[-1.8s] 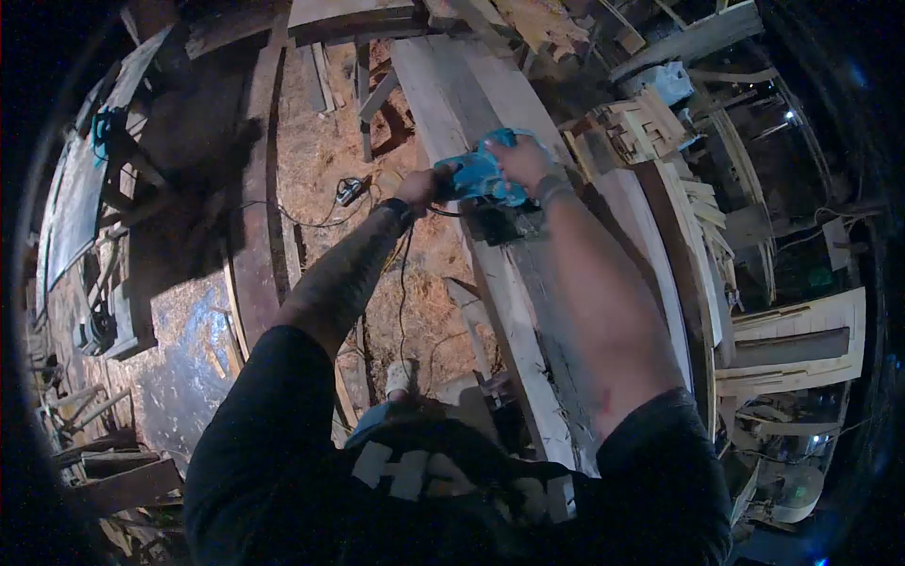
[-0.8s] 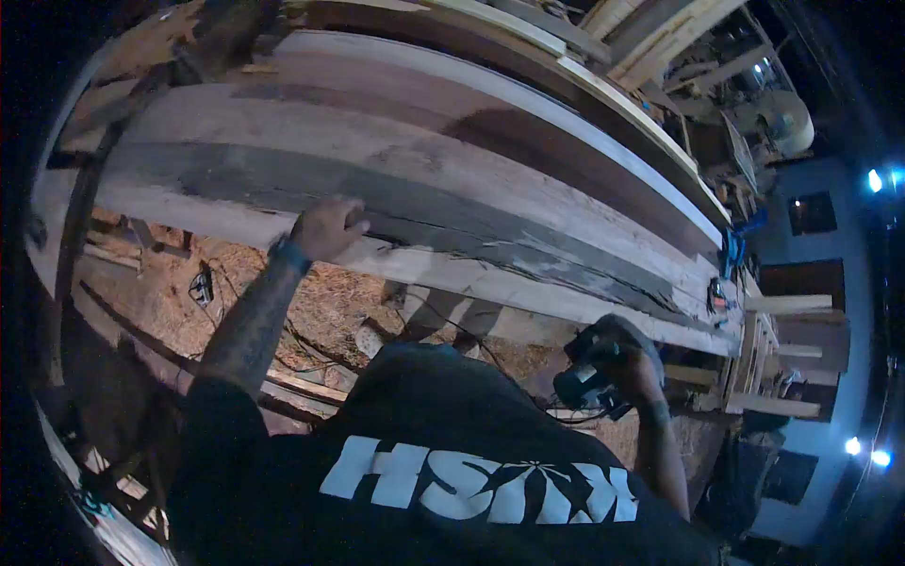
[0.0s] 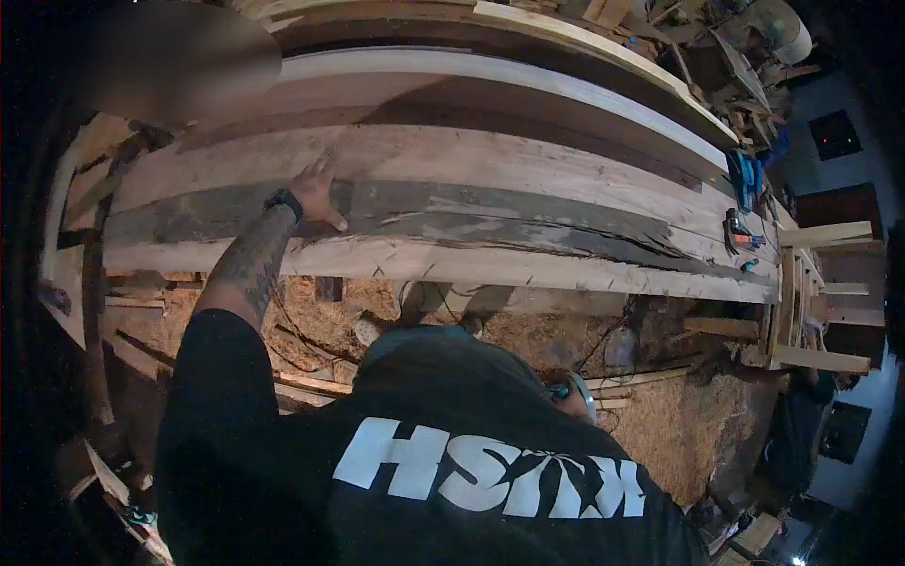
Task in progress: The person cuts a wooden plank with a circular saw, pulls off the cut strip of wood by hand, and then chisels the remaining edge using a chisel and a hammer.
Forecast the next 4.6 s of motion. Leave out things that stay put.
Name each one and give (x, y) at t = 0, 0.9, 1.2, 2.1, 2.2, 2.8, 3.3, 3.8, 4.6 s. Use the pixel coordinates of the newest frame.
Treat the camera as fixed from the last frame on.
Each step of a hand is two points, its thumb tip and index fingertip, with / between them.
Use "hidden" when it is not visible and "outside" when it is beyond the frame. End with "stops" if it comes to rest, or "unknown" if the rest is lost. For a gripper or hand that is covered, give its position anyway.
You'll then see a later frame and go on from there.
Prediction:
teal circular saw: (573, 393) (552, 401) (553, 413) (531, 463) (527, 465) (524, 457) (534, 453) (551, 429) (577, 305)
left hand: (338, 226)/(332, 163) (452, 219)/(440, 166) (555, 228)/(545, 190) (642, 246)/(639, 220) (641, 246)/(637, 217) (644, 244)/(634, 214) (657, 231)/(658, 212) (553, 189)/(545, 171) (451, 311)/(439, 301)
right hand: (549, 398)/(562, 378) (514, 404)/(525, 383) (517, 413)/(528, 396) (508, 450)/(517, 441) (508, 451)/(514, 442) (505, 446)/(510, 440) (517, 442)/(527, 434) (529, 428)/(546, 412) (606, 351)/(598, 305)

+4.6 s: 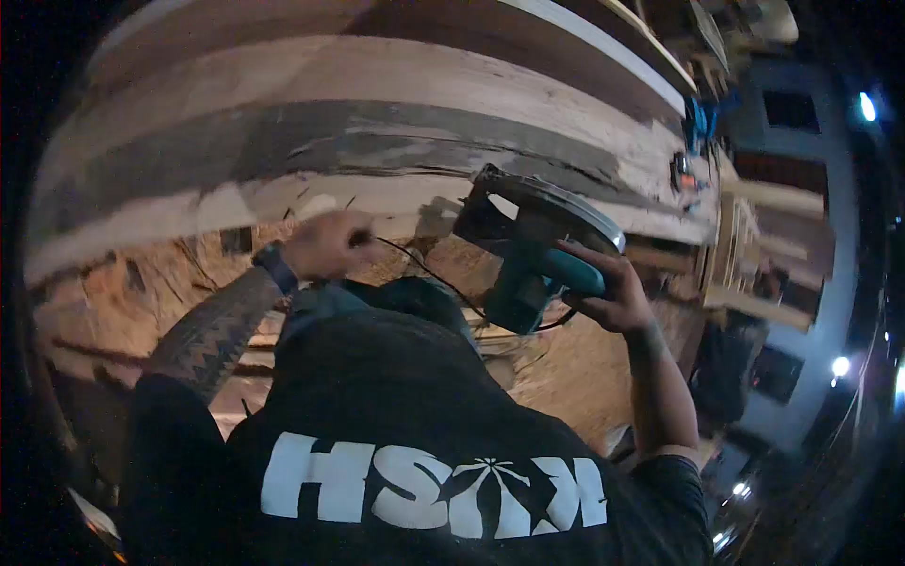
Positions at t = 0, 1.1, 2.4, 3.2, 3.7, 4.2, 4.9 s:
teal circular saw: (537, 248) (505, 208) (501, 195) (513, 213) (501, 145) (442, 94) (448, 95)
left hand: (382, 257)/(366, 244) (509, 287)/(506, 264) (509, 270)/(500, 256) (506, 281)/(509, 262) (471, 212)/(465, 177) (410, 151)/(413, 115) (414, 110)/(424, 105)
right hand: (572, 303)/(562, 249) (570, 236)/(571, 185) (555, 230)/(548, 194) (543, 261)/(514, 212) (542, 256)/(521, 242) (447, 185)/(435, 168) (420, 198)/(404, 182)

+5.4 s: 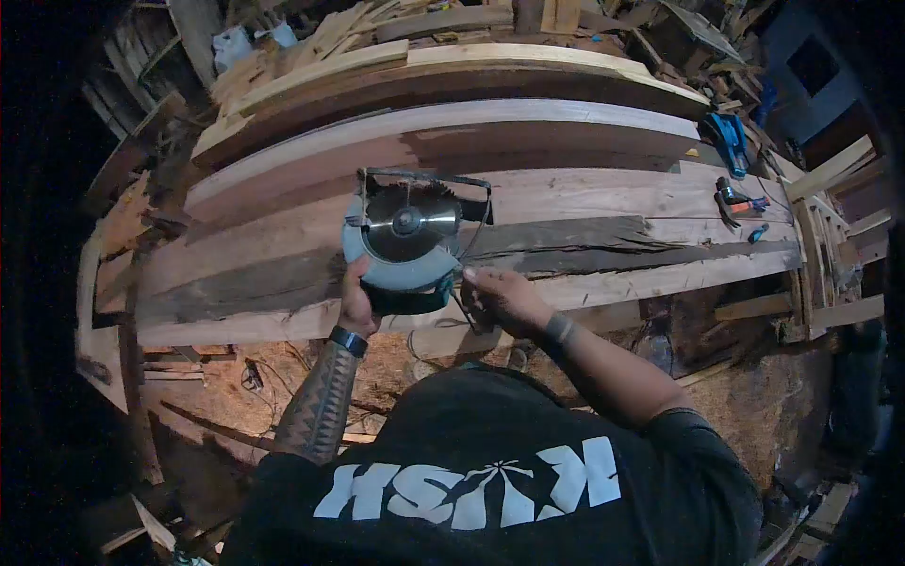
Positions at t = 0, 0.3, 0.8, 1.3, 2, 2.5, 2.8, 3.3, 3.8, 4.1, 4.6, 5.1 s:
teal circular saw: (407, 238) (390, 260) (367, 277) (360, 277) (379, 262) (398, 251) (394, 253) (398, 252) (397, 255) (387, 258) (382, 265) (381, 265)
left hand: (361, 257)/(381, 246) (333, 283)/(354, 268) (316, 305)/(337, 287) (316, 304)/(338, 287) (331, 279)/(350, 267) (339, 265)/(356, 253) (341, 270)/(360, 259) (344, 272)/(362, 258) (345, 269)/(360, 257) (337, 277)/(357, 265) (332, 281)/(347, 270) (329, 274)/(349, 263)
right hand: (471, 266)/(472, 300) (430, 316)/(443, 336) (374, 345)/(395, 359) (349, 337)/(366, 347) (406, 331)/(423, 343) (427, 320)/(446, 321) (426, 314)/(441, 318) (447, 310)/(455, 307) (451, 315)/(467, 313) (552, 186)/(557, 216) (568, 145)/(568, 172) (542, 160)/(548, 192)

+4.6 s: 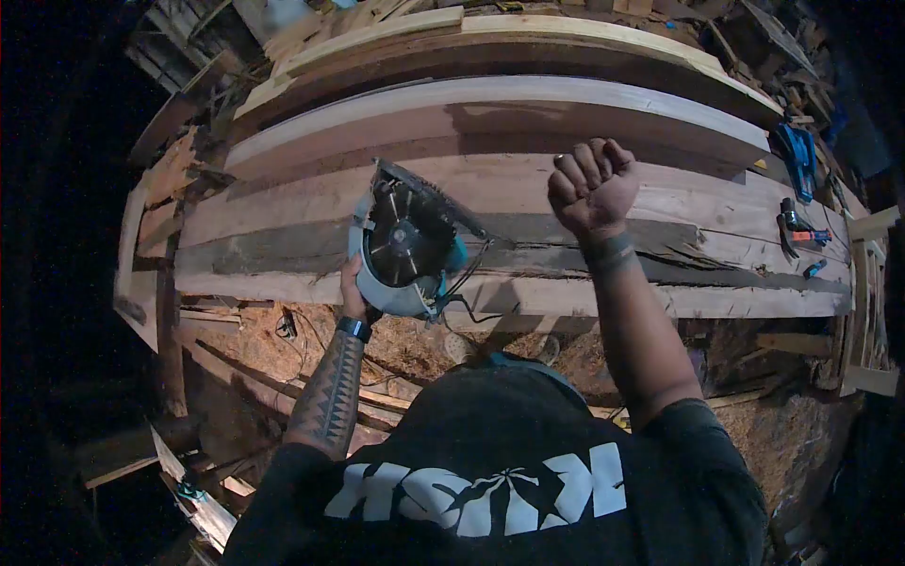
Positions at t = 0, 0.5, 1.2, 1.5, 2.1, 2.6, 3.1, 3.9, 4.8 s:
teal circular saw: (407, 243) (404, 244) (400, 245) (401, 242) (406, 245) (430, 243) (456, 250) (505, 231) (514, 238)
left hand: (353, 255)/(371, 244) (348, 250)/(372, 238) (344, 257)/(369, 242) (346, 253)/(367, 239) (359, 266)/(382, 250) (403, 284)/(415, 268) (440, 306)/(429, 277) (530, 293)/(465, 253) (463, 186)/(466, 168)
right hand: (612, 140)/(609, 172) (578, 155)/(581, 193) (566, 134)/(567, 168) (544, 139)/(546, 165) (457, 316)/(466, 299) (505, 265)/(512, 271) (539, 265)/(540, 288) (568, 265)/(565, 275) (543, 296)/(564, 291)

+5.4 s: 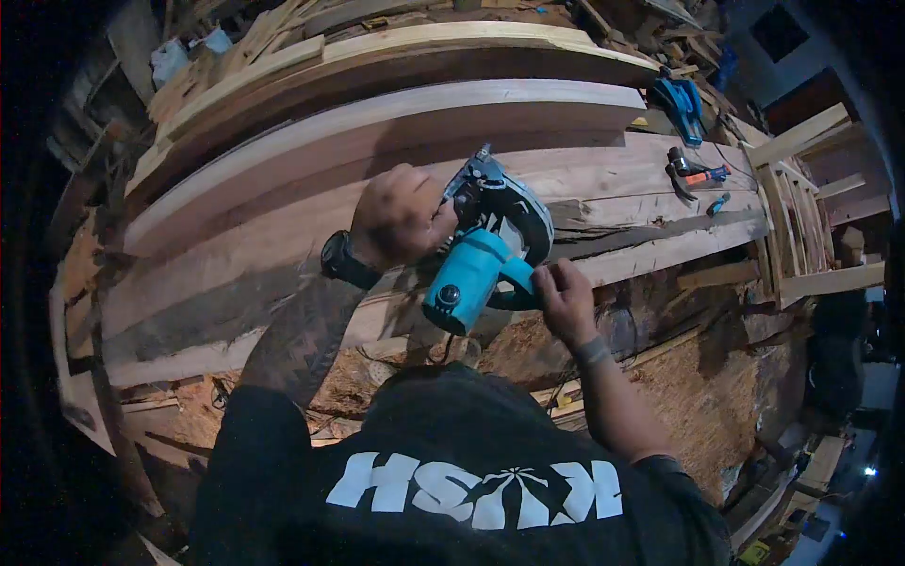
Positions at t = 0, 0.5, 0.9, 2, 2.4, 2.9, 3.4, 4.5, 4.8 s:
teal circular saw: (488, 248) (489, 243) (500, 253) (436, 293) (434, 292) (461, 273) (477, 268) (489, 266) (494, 278)
left hand: (446, 206)/(436, 195) (447, 199)/(436, 187) (474, 219)/(459, 196) (397, 299)/(376, 244) (388, 320)/(385, 279) (422, 318)/(404, 249) (418, 304)/(421, 210) (430, 300)/(445, 205) (435, 302)/(455, 205)
right hand: (535, 271)/(546, 275) (489, 320)/(518, 307) (482, 336)/(507, 332) (466, 357)/(482, 351) (466, 357)/(480, 344) (481, 352)/(494, 339) (486, 348)/(499, 339) (517, 342)/(535, 325) (534, 261)/(550, 247)

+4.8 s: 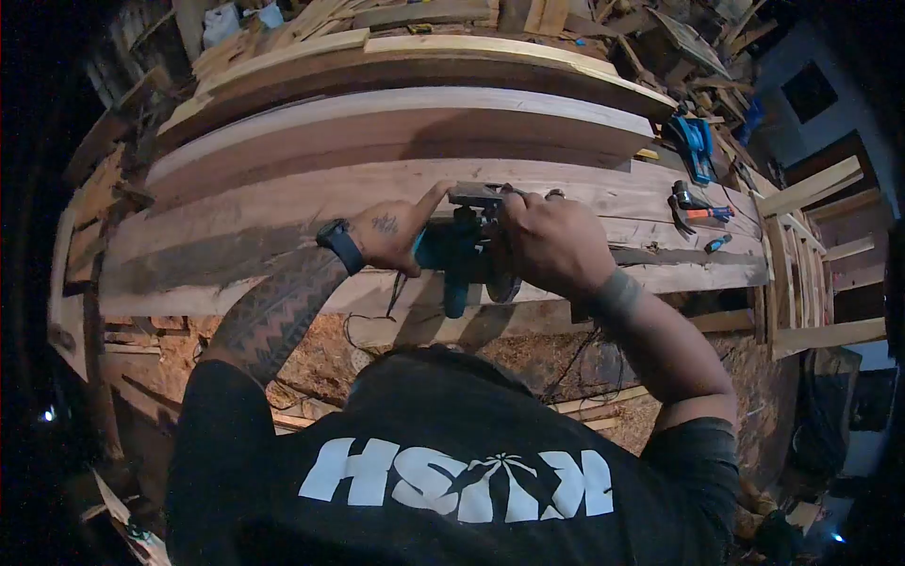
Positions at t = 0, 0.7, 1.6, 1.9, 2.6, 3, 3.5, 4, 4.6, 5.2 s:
teal circular saw: (470, 246) (500, 251) (538, 252) (544, 246) (549, 247) (547, 247) (533, 217) (530, 201) (529, 203) (519, 204)
claw hammer with orange handle: (694, 214) (694, 214) (694, 214) (694, 214) (694, 214) (694, 214) (698, 208) (662, 213) (642, 215) (581, 255)
left hand: (414, 266)/(447, 180) (441, 271)/(480, 182) (494, 265)/(526, 183) (495, 256)/(523, 178) (504, 247)/(527, 180) (513, 247)/(524, 187) (475, 242)/(483, 155) (486, 239)/(468, 156) (492, 247)/(468, 162) (482, 243)/(462, 159)
right hand: (505, 229)/(522, 219) (549, 237)/(563, 228) (595, 244)/(613, 244) (597, 240)/(609, 236) (608, 241)/(619, 242) (598, 239)/(620, 235) (679, 202)/(690, 203) (650, 223)/(660, 207) (637, 215)/(639, 220) (584, 277)/(599, 258)

